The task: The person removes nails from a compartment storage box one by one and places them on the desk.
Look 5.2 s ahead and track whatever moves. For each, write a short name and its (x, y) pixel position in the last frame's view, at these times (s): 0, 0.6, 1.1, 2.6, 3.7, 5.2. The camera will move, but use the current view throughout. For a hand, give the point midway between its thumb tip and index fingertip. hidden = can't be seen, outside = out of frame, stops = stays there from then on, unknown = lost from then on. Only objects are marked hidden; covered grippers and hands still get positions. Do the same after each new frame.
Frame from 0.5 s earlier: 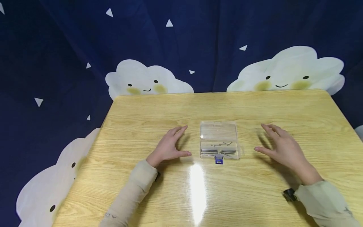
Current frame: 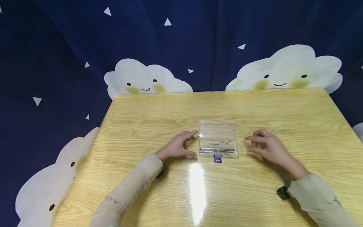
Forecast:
right hand: (249, 145) (238, 148) (231, 150) (226, 153) (225, 150) (246, 131)

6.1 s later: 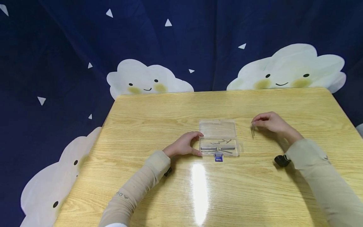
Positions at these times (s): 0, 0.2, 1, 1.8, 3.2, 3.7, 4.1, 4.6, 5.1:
right hand: (254, 122) (254, 121) (256, 120) (252, 123) (226, 142) (224, 149) (225, 151) stops

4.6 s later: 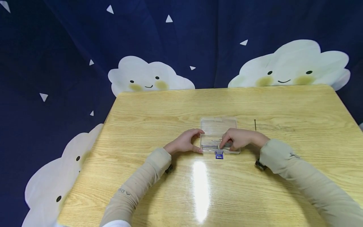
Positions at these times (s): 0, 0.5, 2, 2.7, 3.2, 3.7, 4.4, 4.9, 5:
thin metal nail: hidden hidden hidden (228, 150) (229, 145) (232, 142) (241, 141) (249, 136) (251, 134)
right hand: (227, 150) (226, 149) (227, 150) (227, 149) (228, 143) (231, 139) (241, 135) (248, 129) (250, 128)

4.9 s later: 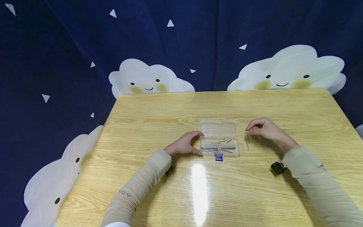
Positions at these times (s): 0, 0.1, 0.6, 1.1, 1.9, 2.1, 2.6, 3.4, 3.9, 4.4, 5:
thin metal nail: (248, 137) (250, 136) (256, 131) (259, 128) (259, 128) (259, 128) (258, 128) hidden hidden hidden (257, 128)
right hand: (248, 131) (249, 130) (255, 125) (260, 122) (259, 121) (259, 121) (259, 121) (249, 127) (240, 132) (229, 136) (225, 144)

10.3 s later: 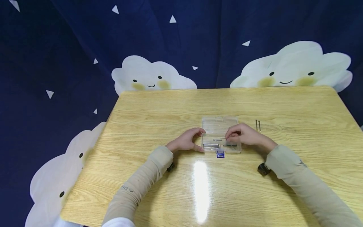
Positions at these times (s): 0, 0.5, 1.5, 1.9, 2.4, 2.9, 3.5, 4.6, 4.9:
thin metal nail: (230, 144) (235, 142) (248, 137) (253, 132) (259, 128) (262, 126) (262, 127) (262, 130) hidden
right hand: (228, 140) (234, 137) (248, 129) (254, 124) (260, 120) (264, 118) (264, 119) (255, 122) (250, 124)

